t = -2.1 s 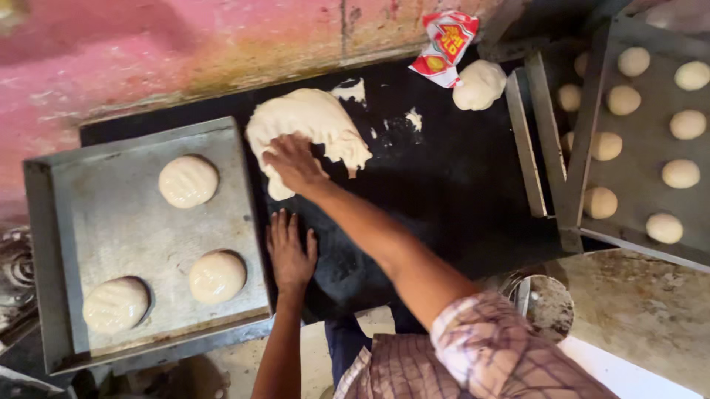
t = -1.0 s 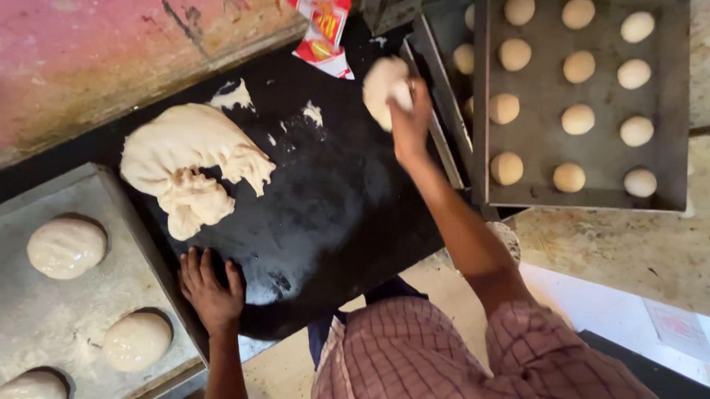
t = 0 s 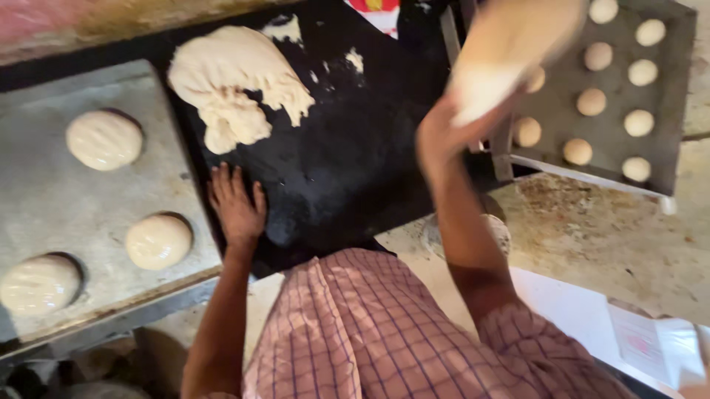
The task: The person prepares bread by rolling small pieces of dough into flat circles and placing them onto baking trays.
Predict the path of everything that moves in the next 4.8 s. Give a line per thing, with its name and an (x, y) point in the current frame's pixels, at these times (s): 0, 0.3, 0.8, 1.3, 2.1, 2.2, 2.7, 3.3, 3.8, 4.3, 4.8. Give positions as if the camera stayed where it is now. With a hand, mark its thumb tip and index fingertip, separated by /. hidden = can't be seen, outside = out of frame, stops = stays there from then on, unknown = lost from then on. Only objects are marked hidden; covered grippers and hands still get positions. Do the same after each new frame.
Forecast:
large dough ball: (505, 61) (348, 137) (352, 153) (343, 141) (387, 106) (336, 145) (332, 150) (336, 132) (358, 163) (325, 129) (311, 137)
left hand: (257, 187)/(236, 171) (260, 189)/(238, 173) (259, 192)/(238, 176) (258, 191)/(236, 174) (253, 168)/(232, 152) (253, 154)/(232, 139) (250, 151)/(227, 138) (253, 157)/(232, 145) (251, 158)/(230, 145) (253, 157)/(231, 144) (249, 164)/(231, 146)
right hand: (439, 94)/(459, 80) (348, 139)/(355, 125) (332, 135)/(332, 131) (334, 153)/(338, 131) (341, 144)/(350, 127) (328, 177)/(329, 156) (322, 151)/(324, 134) (334, 136)/(343, 117) (347, 159)/(361, 137) (310, 125)/(321, 103) (297, 135)/(311, 108)

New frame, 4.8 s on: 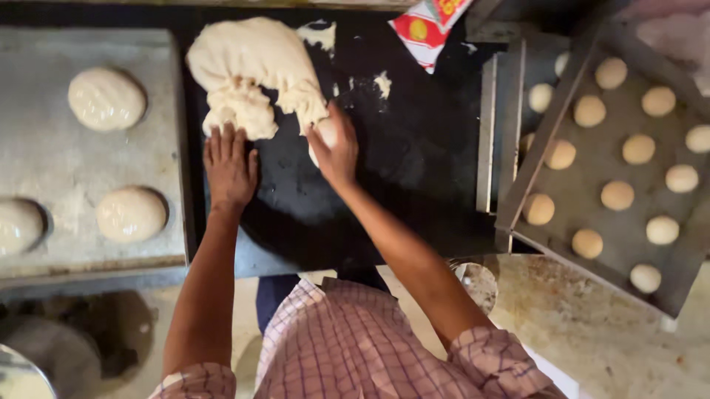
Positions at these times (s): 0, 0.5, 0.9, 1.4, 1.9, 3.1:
large dough ball: (324, 141) (330, 152) outside outside outside outside
left hand: (255, 150)/(241, 127) (251, 178)/(236, 155) (254, 172)/(238, 147) (250, 167)/(234, 144) (278, 169)/(263, 146) (278, 159)/(258, 138)
right hand: (310, 134)/(332, 111) (323, 149)/(341, 130) outside outside (10, 99)/outside outside

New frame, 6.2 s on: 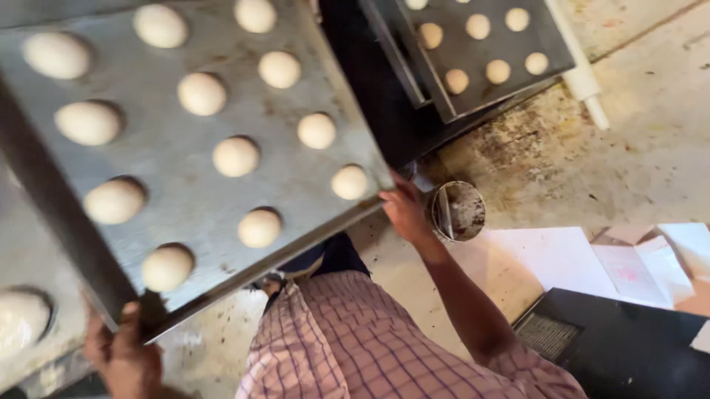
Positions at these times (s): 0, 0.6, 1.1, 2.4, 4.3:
metal baking tray of small dough balls: (205, 127) outside (34, 165) stops
small dough ball: (349, 182) (154, 210) (330, 113) (341, 158) hidden
left hand: (134, 309)/(107, 283) outside (235, 246)/(224, 228) (268, 157)/(254, 136) unknown
right hand: (385, 199)/(385, 194) (149, 195)/(133, 176) (324, 108)/(331, 99) (335, 168)/(341, 162) unknown

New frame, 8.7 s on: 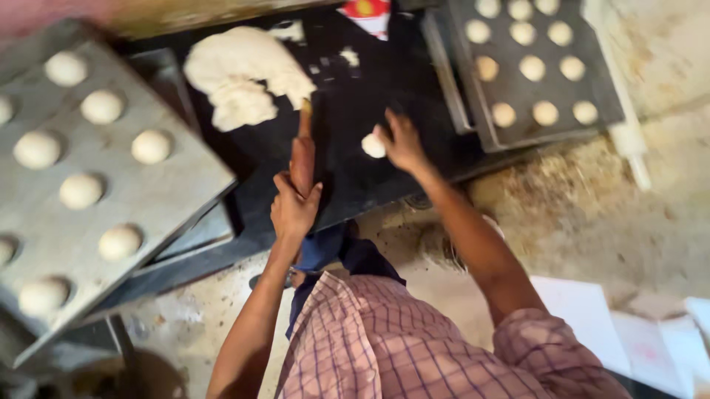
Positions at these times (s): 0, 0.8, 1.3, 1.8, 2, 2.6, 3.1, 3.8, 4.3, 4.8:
small dough ball: (375, 145) (217, 168) stops
small dough ball: (504, 114) (504, 114) (500, 107) (423, 140) (423, 140) (427, 138) hidden hidden (384, 135) (387, 144)
wooden rolling pin: (302, 166) (329, 167) (326, 155) (326, 155) (324, 154) (323, 153) (332, 155) (326, 147) (317, 149) (309, 145)
left hand: (327, 184)/(294, 171) (338, 177)/(316, 144) (334, 164)/(313, 139) (328, 162)/(310, 141) (328, 162)/(311, 141) (329, 162)/(307, 142) (337, 165)/(315, 142) (331, 162)/(305, 137) (325, 160)/(296, 138) (318, 160)/(288, 137)
right hand: (385, 127)/(391, 112) (486, 86)/(480, 86) (475, 112)/(488, 113) (335, 69)/(346, 38) (312, 49)/(307, 39) (392, 111)/(398, 78) (401, 152)/(402, 140) (379, 122)/(383, 120) (371, 138)/(376, 135) (350, 116)/(365, 79)

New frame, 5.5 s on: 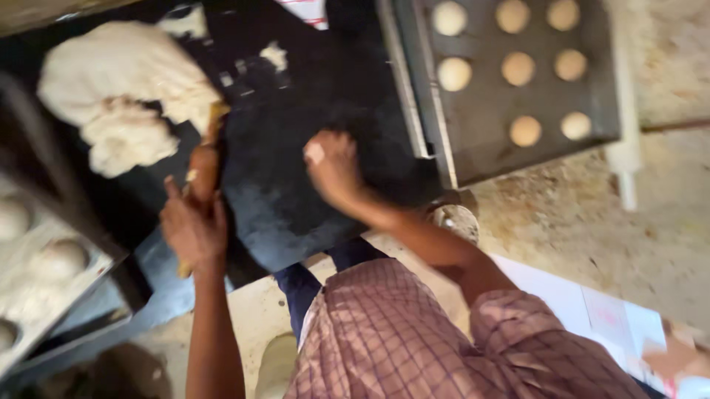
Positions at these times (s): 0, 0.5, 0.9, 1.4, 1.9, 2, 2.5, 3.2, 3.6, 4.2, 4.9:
small dough ball: (317, 153) (282, 165) (286, 158) (291, 149) (295, 144) (295, 144) (295, 144) (295, 144) (295, 144) (290, 143) (289, 143)
wooden rolling pin: (202, 183) (202, 186) (199, 188) (204, 184) (276, 148) (278, 144) (266, 180) (214, 170) (214, 169) (198, 168) (272, 130)
left hand: (219, 194)/(167, 179) (217, 194)/(167, 180) (218, 200)/(165, 182) (217, 205)/(181, 201) (282, 162)/(254, 134) (284, 144)/(247, 116) (271, 195)/(241, 175) (223, 196)/(182, 189) (223, 187)/(191, 195) (210, 187)/(181, 194) (274, 141)/(247, 120)
right hand: (305, 156)/(303, 153) (266, 163)/(265, 144) (227, 148)/(243, 76) (269, 209)/(272, 157) (315, 100)/(316, 98) (321, 99)/(324, 99) (296, 186)/(283, 161) (313, 214)/(316, 207) (475, 221)/(463, 221) (263, 185)/(275, 133) (308, 81)/(310, 81)

